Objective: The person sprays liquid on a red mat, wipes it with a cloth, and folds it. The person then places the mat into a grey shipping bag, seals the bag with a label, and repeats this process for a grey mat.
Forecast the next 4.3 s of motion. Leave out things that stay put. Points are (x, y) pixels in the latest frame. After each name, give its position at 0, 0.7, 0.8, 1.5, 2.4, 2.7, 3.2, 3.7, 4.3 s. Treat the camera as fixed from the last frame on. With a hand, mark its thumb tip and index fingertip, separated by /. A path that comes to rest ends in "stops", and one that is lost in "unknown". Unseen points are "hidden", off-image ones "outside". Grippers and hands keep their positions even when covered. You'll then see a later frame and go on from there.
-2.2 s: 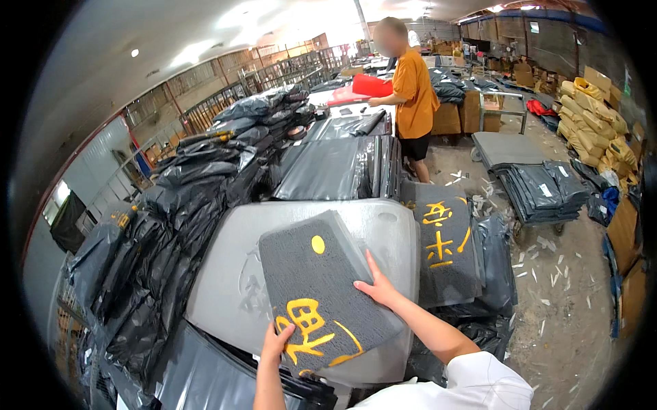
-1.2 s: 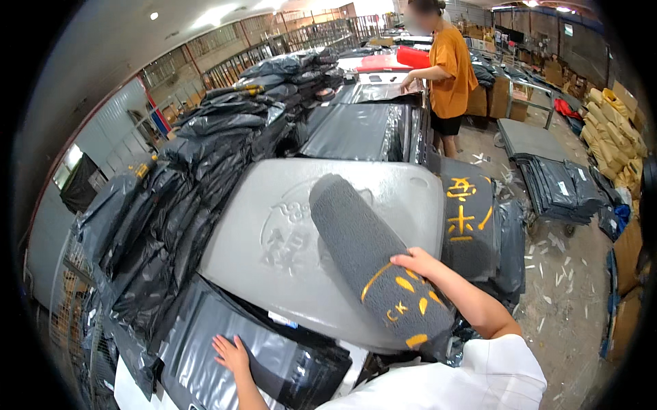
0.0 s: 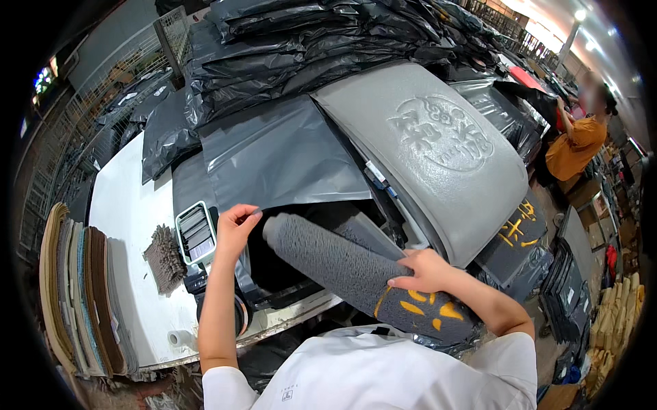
dark grey mat with yellow characters: (364, 275) (327, 287) (327, 287) hidden hidden hidden hidden hidden hidden
grey plastic shipping bag: (282, 164) (283, 190) (292, 199) (256, 165) (295, 211) (303, 207) stops
left hand: (259, 215)/(259, 212) (272, 276)/(272, 277) (266, 294)/(265, 287) unknown
right hand: (390, 285)/(397, 267) (357, 216)/(366, 220) (383, 229)/(387, 224) unknown

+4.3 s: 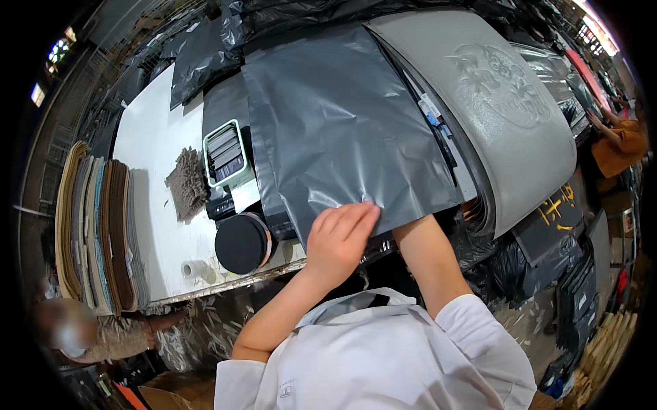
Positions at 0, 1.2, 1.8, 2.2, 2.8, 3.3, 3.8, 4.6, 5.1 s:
grey plastic shipping bag: (344, 133) (350, 163) (339, 136) (330, 129) (313, 124) stops
white shipping label: (244, 195) (244, 195) (244, 195) (244, 195) (249, 200) (329, 180) (328, 187) (332, 186) (290, 227)
left hand: (347, 235)/(359, 210) (283, 267)/(273, 239) (281, 220)/(278, 208) (317, 210)/(309, 184) (264, 199)/(256, 204) (304, 250)/(299, 238) (306, 252)/(303, 247) (306, 254)/(302, 249) (319, 256)/(313, 255)
right hand: (355, 167)/(355, 162) (474, 262)/(477, 256) (413, 163)/(406, 142) (411, 154)/(425, 150) (338, 244)/(330, 222) (351, 215)/(340, 195) (352, 225)/(342, 201) (353, 224)/(343, 199) (328, 247)/(322, 239)

